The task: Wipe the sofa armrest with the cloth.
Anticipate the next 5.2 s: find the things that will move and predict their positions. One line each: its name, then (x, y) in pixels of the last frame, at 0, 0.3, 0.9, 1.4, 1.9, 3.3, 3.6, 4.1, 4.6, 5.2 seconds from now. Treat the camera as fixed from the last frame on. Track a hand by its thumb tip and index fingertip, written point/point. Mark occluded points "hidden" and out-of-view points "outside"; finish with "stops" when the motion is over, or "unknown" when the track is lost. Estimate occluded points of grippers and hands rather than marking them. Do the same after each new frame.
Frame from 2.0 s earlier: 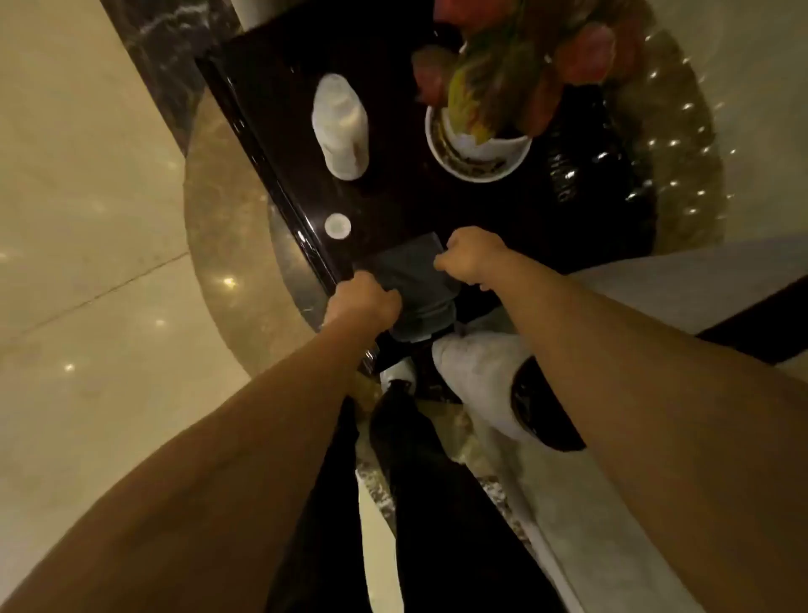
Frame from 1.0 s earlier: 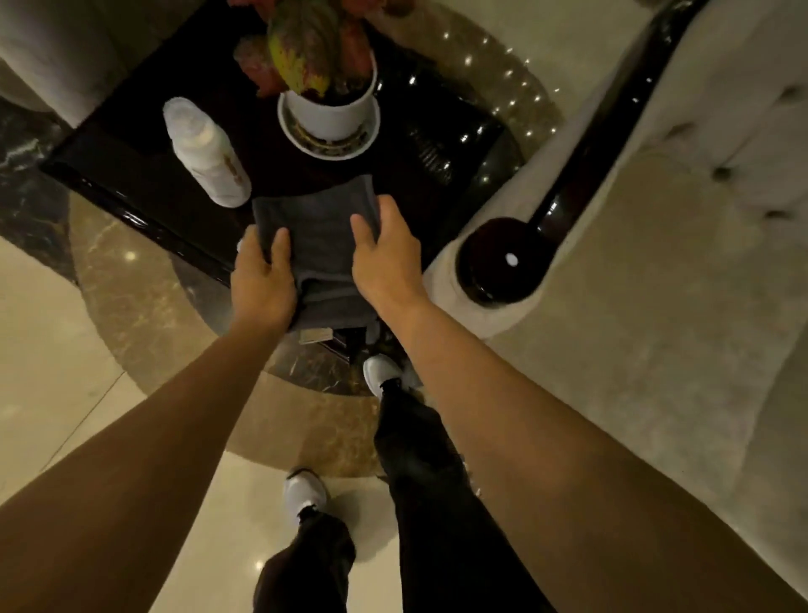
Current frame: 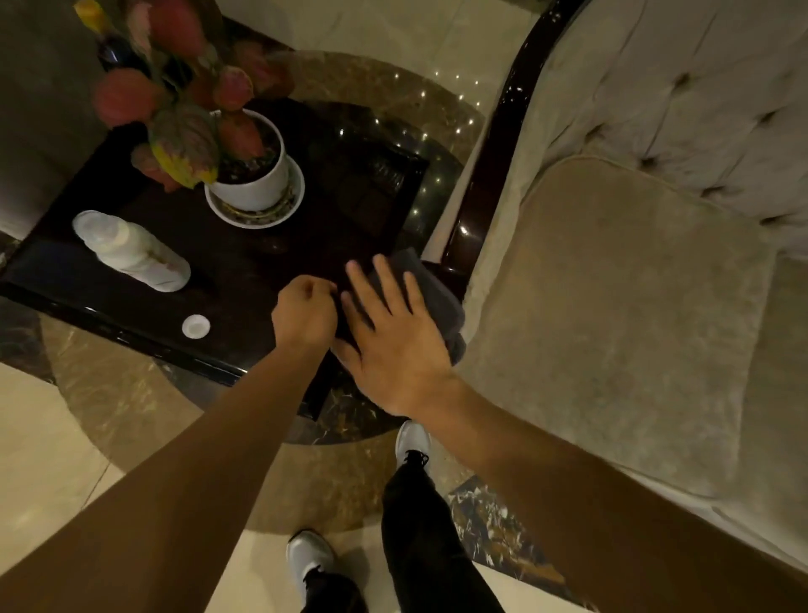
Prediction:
dark gray folded cloth: (414, 310) (415, 306) (446, 274) (482, 210) (503, 114) (551, 30) outside outside (567, 4) outside
left hand: (320, 284)/(338, 289) (357, 280)/(372, 282) (357, 252)/(378, 268) (398, 242)/(377, 253) (479, 281)/(427, 243) (539, 112)/(493, 60) (543, 94)/(506, 66) (542, 82)/(508, 68) (544, 78)/(513, 67) (567, 47)/(527, 40)
right hand: (338, 332)/(352, 287) (384, 306)/(391, 259) (411, 278)/(416, 232) (459, 220)/(443, 183) (489, 94)/(509, 50) (526, 17)/outside outside outside (533, 20)/(516, 23) outside

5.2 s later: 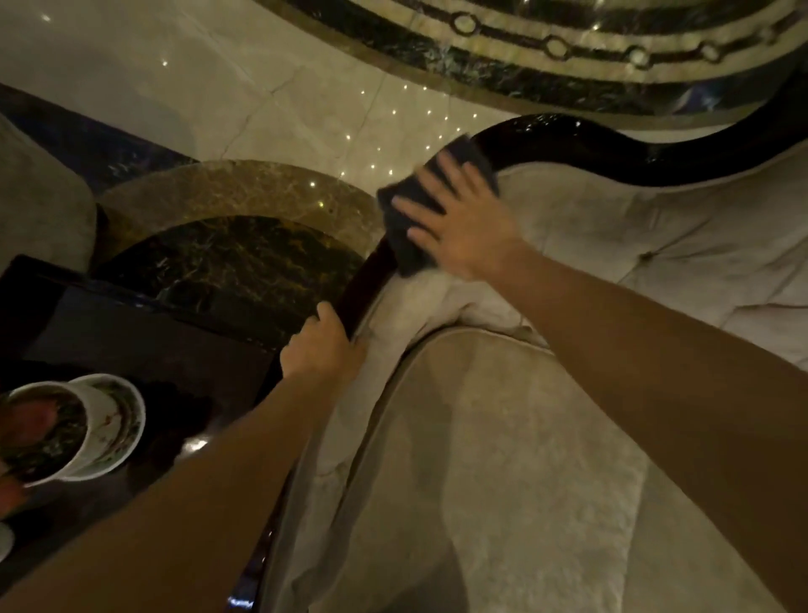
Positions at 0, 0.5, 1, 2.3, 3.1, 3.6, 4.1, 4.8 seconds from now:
dark gray folded cloth: (436, 202) (621, 162) (732, 135) outside outside outside outside outside
left hand: (365, 335)/(331, 318) (532, 128)/(514, 118) (539, 114)/(500, 121) outside outside outside outside outside
right hand: (413, 228)/(400, 194) (593, 155)/(617, 115) (729, 168)/(733, 125) outside outside outside outside outside

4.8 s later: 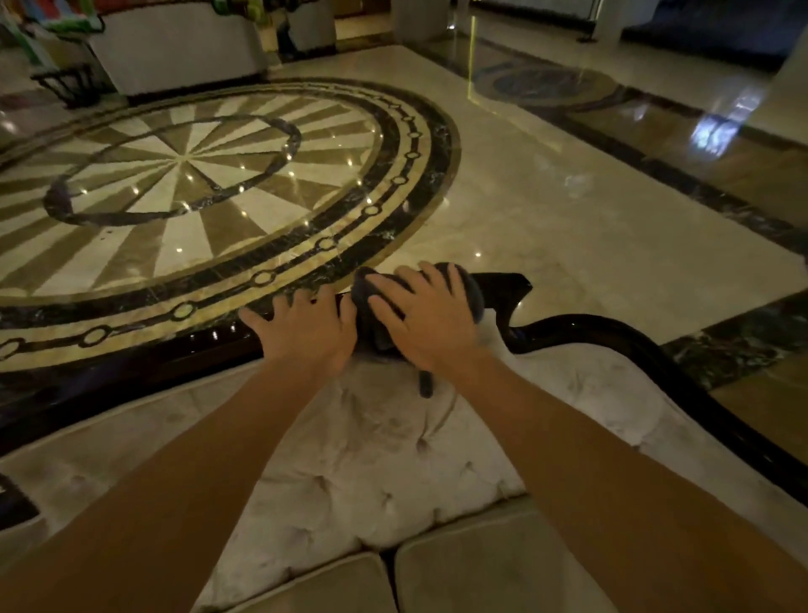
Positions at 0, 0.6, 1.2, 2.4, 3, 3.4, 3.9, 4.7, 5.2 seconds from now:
dark gray folded cloth: (414, 310) (499, 291) (555, 341) (765, 463) outside outside outside outside outside
left hand: (345, 298)/(328, 299) (500, 306)/(482, 266) (550, 345)/(543, 317) (696, 360)/(643, 357) outside/(767, 447) outside/(801, 476) outside outside outside
right hand: (381, 293)/(379, 280) (518, 274)/(505, 261) (526, 333)/(520, 315) (763, 434)/(760, 436) outside outside outside outside outside

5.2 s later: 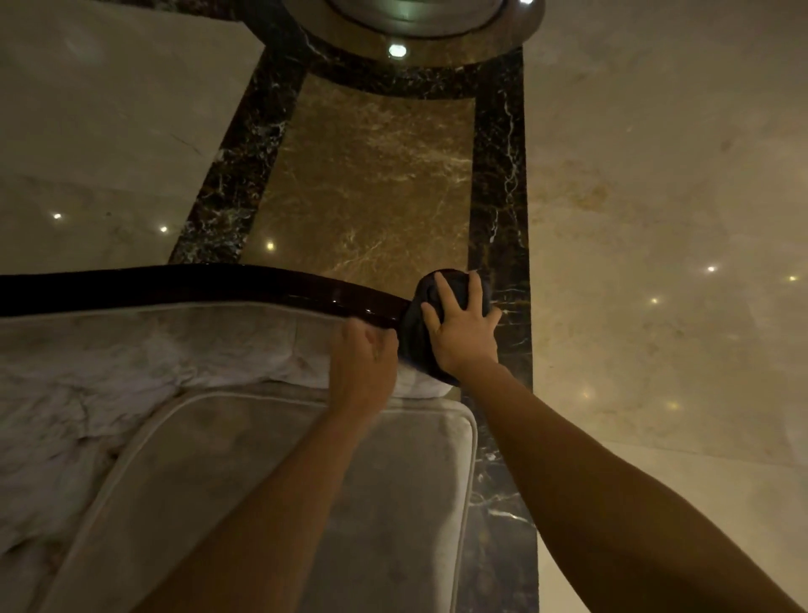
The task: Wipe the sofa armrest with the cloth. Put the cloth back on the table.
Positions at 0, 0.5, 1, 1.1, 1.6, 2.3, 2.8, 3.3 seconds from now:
dark gray folded cloth: (442, 322) (421, 420) outside outside hidden hidden hidden outside
left hand: (392, 326)/(383, 337) (403, 410)/(410, 402) outside outside unknown
right hand: (429, 302)/(440, 274) (409, 420)/(421, 345) outside outside unknown

